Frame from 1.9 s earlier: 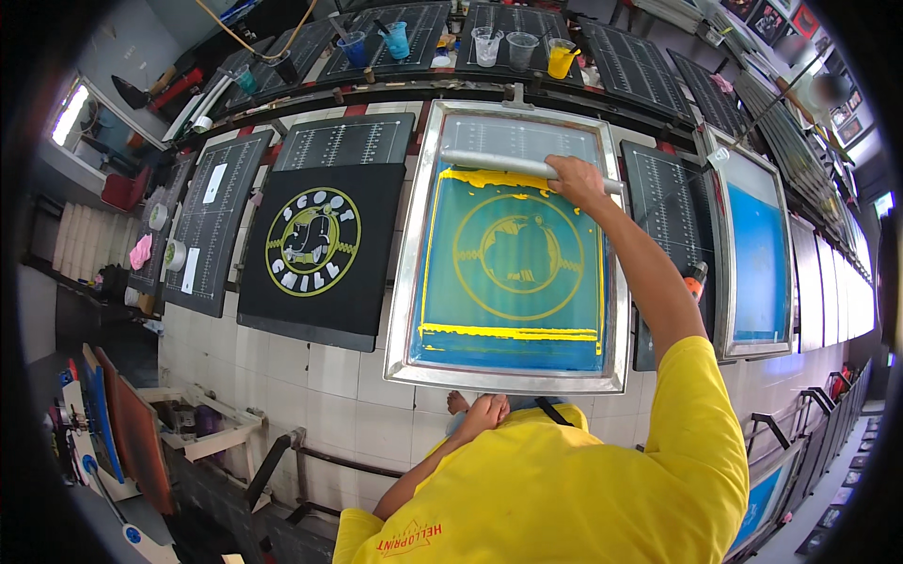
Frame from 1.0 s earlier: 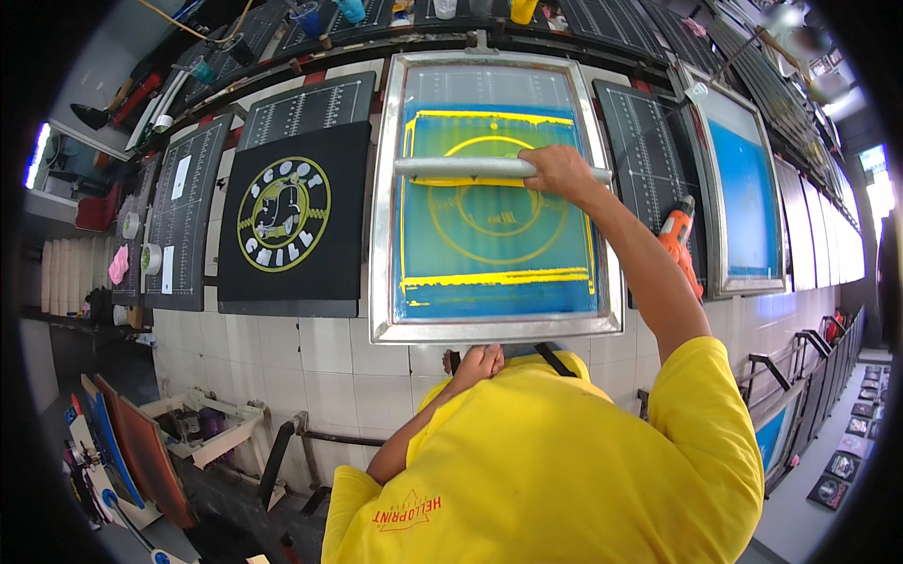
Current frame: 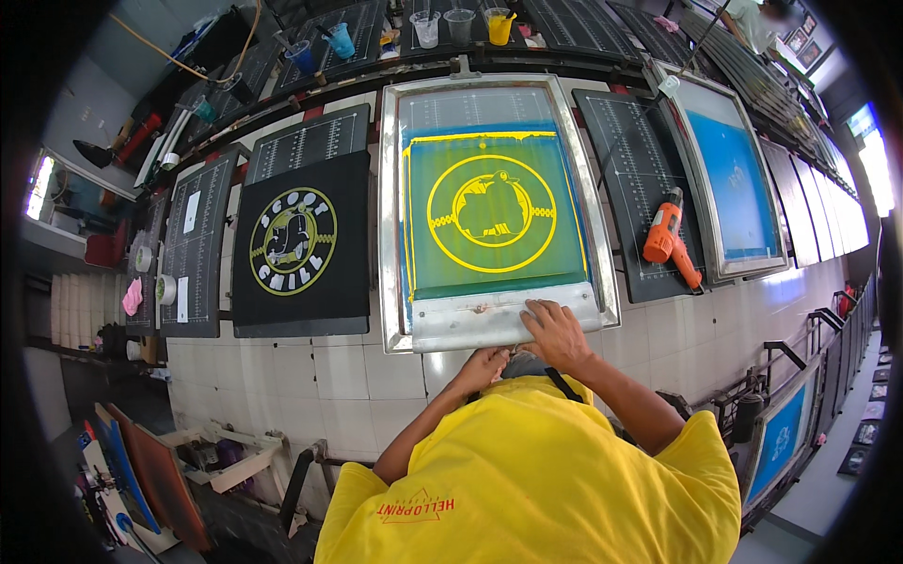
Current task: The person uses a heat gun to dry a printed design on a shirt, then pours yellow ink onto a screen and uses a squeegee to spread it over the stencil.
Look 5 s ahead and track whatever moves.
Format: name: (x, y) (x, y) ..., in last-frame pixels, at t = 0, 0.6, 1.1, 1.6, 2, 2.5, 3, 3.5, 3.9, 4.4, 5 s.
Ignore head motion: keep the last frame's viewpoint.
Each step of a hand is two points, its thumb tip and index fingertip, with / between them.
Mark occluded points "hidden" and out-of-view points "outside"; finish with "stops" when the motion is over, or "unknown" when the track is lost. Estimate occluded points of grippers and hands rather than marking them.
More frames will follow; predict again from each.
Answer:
aluminium-handled squeegee: (505, 317) (505, 318) (505, 318) (505, 318) (502, 305) (509, 289) (506, 297) (504, 298) (505, 298) (509, 289) (504, 316)
left hand: (509, 350)/(507, 365) (370, 304)/(371, 299) (378, 308)/(377, 302) (371, 310)/(375, 308) (493, 356)/(505, 368) (492, 337)/(498, 351) (485, 337)/(492, 353) (484, 337)/(492, 353) (485, 338)/(492, 355) (488, 336)/(495, 352) (500, 348)/(510, 355)
right hand: (528, 346)/(526, 314) (613, 268)/(611, 258) (613, 268)/(612, 261) (592, 280)/(596, 262) (552, 317)/(537, 297) (540, 298)/(535, 280) (535, 307)/(532, 291) (533, 310)/(533, 293) (534, 310)/(534, 294) (542, 301)/(540, 283) (535, 325)/(532, 314)

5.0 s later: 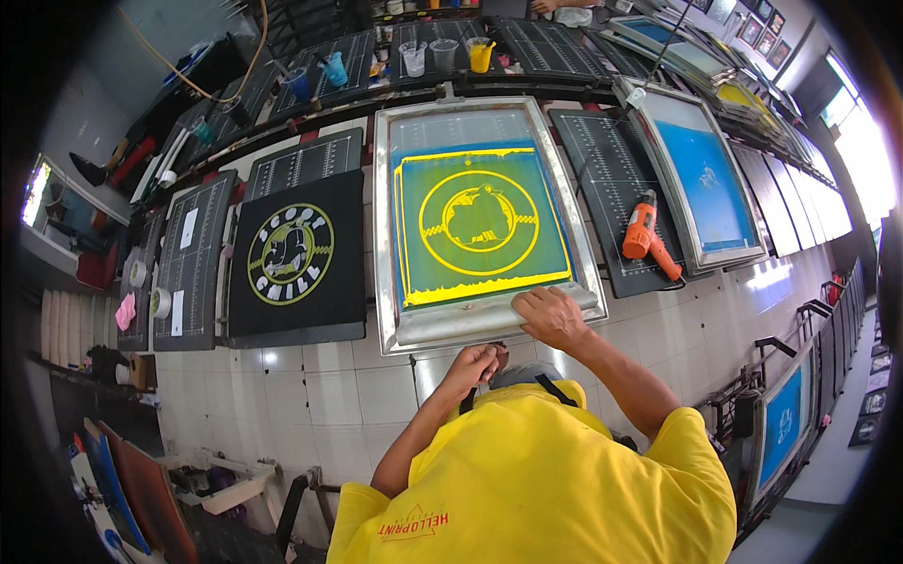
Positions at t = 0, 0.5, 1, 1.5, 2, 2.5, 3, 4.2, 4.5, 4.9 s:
left hand: (494, 348)/(504, 355) (496, 360)/(498, 363) (415, 346)/(422, 333) (375, 306)/(373, 301) (372, 307)/(369, 302) (442, 366)/(452, 381) (488, 336)/(501, 350) (487, 344)/(498, 358) (433, 323)/(436, 297) (425, 326)/(430, 305)
right hand: (526, 321)/(523, 308) (516, 344)/(513, 318) (579, 287)/(585, 269) (595, 272)/(592, 266) (592, 274)/(591, 271) (539, 342)/(524, 309) (527, 313)/(524, 299) (529, 309)/(526, 295) (531, 306)/(527, 293) (565, 304)/(564, 290)

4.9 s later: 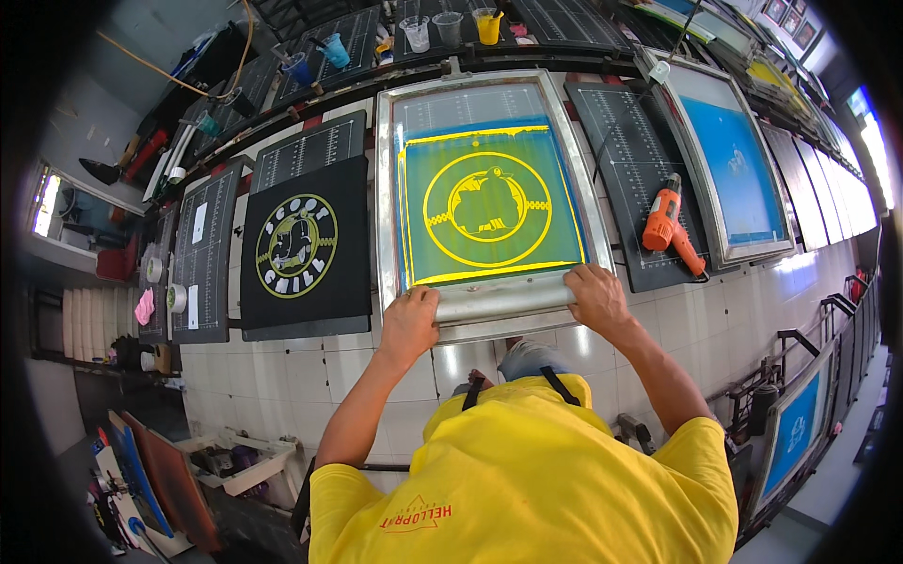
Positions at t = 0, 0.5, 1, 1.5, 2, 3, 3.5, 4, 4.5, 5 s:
aluminium-handled squeegee: (502, 298) (495, 260) (477, 158) (490, 213) (501, 312) (473, 149) (498, 306) (487, 235) (474, 153) (480, 176)
left hand: (428, 322)/(432, 302) (421, 268)/(424, 258) (409, 176)/(414, 165) (409, 232)/(412, 223) (425, 316)/(429, 307) (404, 165)/(405, 161) (422, 313)/(424, 304) (413, 244)/(417, 239) (405, 166)/(408, 159) (397, 196)/(399, 190)
right hand: (575, 301)/(574, 286) (570, 255)/(568, 249) (545, 154)/(540, 148) (564, 208)/(562, 201) (578, 301)/(573, 289) (542, 146)/(538, 140) (579, 297)/(576, 291) (562, 232)/(559, 223) (540, 152)/(538, 146) (563, 175)/(560, 171)

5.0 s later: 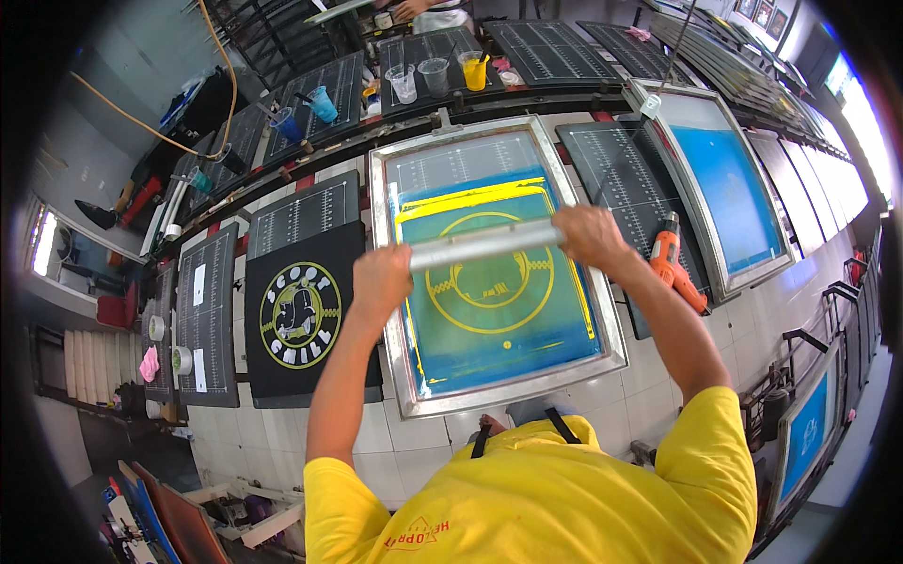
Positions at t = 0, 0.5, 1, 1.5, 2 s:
aluminium-handled squeegee: (483, 244) (509, 371) stops
left hand: (399, 269)/(401, 263) (440, 393)/(443, 379) (437, 398)/(422, 375) (392, 373)/(393, 376) (391, 371)/(391, 379)
right hand: (565, 234)/(562, 230) (578, 369)/(577, 353) (594, 353)/(601, 331) (616, 312)/(614, 310) (617, 306)/(614, 307)

